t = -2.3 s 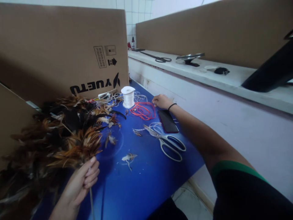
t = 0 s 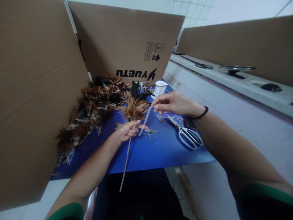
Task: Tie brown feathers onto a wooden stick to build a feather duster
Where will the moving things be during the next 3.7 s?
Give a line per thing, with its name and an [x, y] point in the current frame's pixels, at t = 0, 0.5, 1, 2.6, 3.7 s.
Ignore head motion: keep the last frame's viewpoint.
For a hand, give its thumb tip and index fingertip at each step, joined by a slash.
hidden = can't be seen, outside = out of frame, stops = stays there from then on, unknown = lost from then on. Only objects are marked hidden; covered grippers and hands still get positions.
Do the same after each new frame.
wooden stick with brown feathers: [133, 120] [136, 123] [137, 124] [148, 127] [145, 125]
piece of white string: [147, 116] [148, 119] [149, 121] [146, 137] [143, 130]
left hand: [140, 122]/[140, 125] [143, 123]/[138, 128] [145, 124]/[138, 129] [150, 135]/[146, 136] [145, 132]/[144, 132]
right hand: [155, 109]/[152, 109] [163, 106]/[159, 106] [168, 105]/[164, 107] [158, 131]/[154, 131] [151, 129]/[148, 132]

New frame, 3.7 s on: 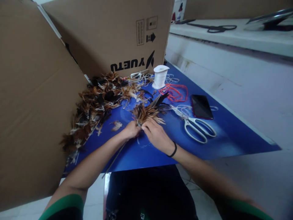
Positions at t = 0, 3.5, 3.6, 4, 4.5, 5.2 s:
wooden stick with brown feathers: [141, 122] hidden [145, 116] [139, 122] [133, 119] [133, 118]

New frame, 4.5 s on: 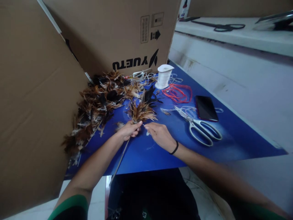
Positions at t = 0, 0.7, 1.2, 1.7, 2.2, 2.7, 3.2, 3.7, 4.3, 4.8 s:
wooden stick with brown feathers: [137, 120] [137, 120] [139, 120] [143, 119] [148, 121] [149, 121] [148, 122] [146, 121] [143, 124] [144, 124]
piece of white string: [143, 125] [139, 126] [143, 124] [142, 122] [143, 119] [146, 119] [146, 119] [147, 120] [145, 119] [144, 120]
left hand: [145, 122]/[139, 127] [145, 121]/[141, 127] [149, 124]/[144, 126] [146, 128]/[146, 128] [150, 129]/[148, 129] [150, 128]/[150, 129] [154, 126]/[153, 129] [152, 126]/[146, 122] [142, 121]/[137, 117] [144, 123]/[143, 123]
right hand: [147, 127]/[145, 132] [143, 125]/[142, 129] [143, 120]/[144, 121] [143, 122]/[140, 114] [146, 120]/[143, 121] [147, 119]/[145, 115] [149, 120]/[146, 121] [148, 117]/[146, 119] [146, 118]/[146, 120] [145, 118]/[145, 120]

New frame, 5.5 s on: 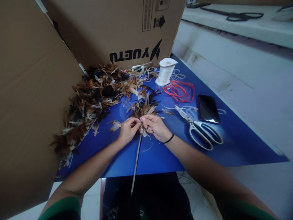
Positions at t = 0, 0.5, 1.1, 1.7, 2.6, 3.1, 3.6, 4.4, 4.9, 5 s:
piece of white string: [141, 122] [142, 122] [144, 122] [143, 124] [145, 125] [144, 125] [144, 127] [145, 126] stops
left hand: [141, 124]/[140, 124] [141, 124]/[141, 126] [142, 123]/[142, 124] [144, 125]/[143, 126] [144, 126]/[144, 126] [144, 125]/[142, 126] [144, 126]/[141, 125] [142, 128]/[142, 127] [142, 128]/[143, 129] [142, 128]/[144, 129]
right hand: [142, 118]/[141, 120] [141, 119]/[141, 121] [146, 119]/[147, 117] [145, 123]/[145, 120] [149, 124]/[144, 120] [147, 124]/[146, 126] [146, 127]/[146, 129] [150, 122]/[145, 121] [148, 123]/[142, 123] [148, 123]/[142, 122]

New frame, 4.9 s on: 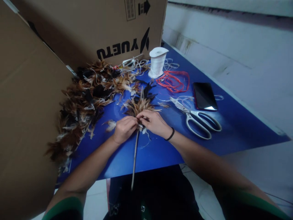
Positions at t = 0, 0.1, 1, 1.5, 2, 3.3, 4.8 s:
left hand: [137, 125]/[139, 126] [137, 125]/[139, 125] [136, 125]/[139, 122] [136, 123]/[138, 121] [135, 121]/[137, 120] [135, 123]/[138, 122] [129, 118]/[128, 121]
right hand: [142, 119]/[137, 120] [142, 119]/[136, 119] [140, 118]/[139, 120] [141, 119]/[140, 119] [141, 121]/[140, 121] [142, 119]/[137, 119] [151, 124]/[152, 126]

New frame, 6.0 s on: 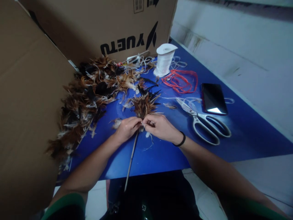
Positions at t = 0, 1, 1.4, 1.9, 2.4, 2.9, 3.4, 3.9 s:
left hand: [142, 124]/[142, 123] [141, 124]/[140, 124] [141, 123]/[141, 124] [141, 123]/[140, 125] [141, 123]/[140, 124] [141, 123]/[136, 122] [138, 123]/[139, 124] [137, 121]/[139, 121]
right hand: [147, 125]/[145, 126] [146, 122]/[144, 123] [145, 122]/[143, 124] [145, 123]/[144, 123] [145, 121]/[145, 123] [147, 125]/[147, 127] [146, 117]/[140, 116] [144, 117]/[140, 118]

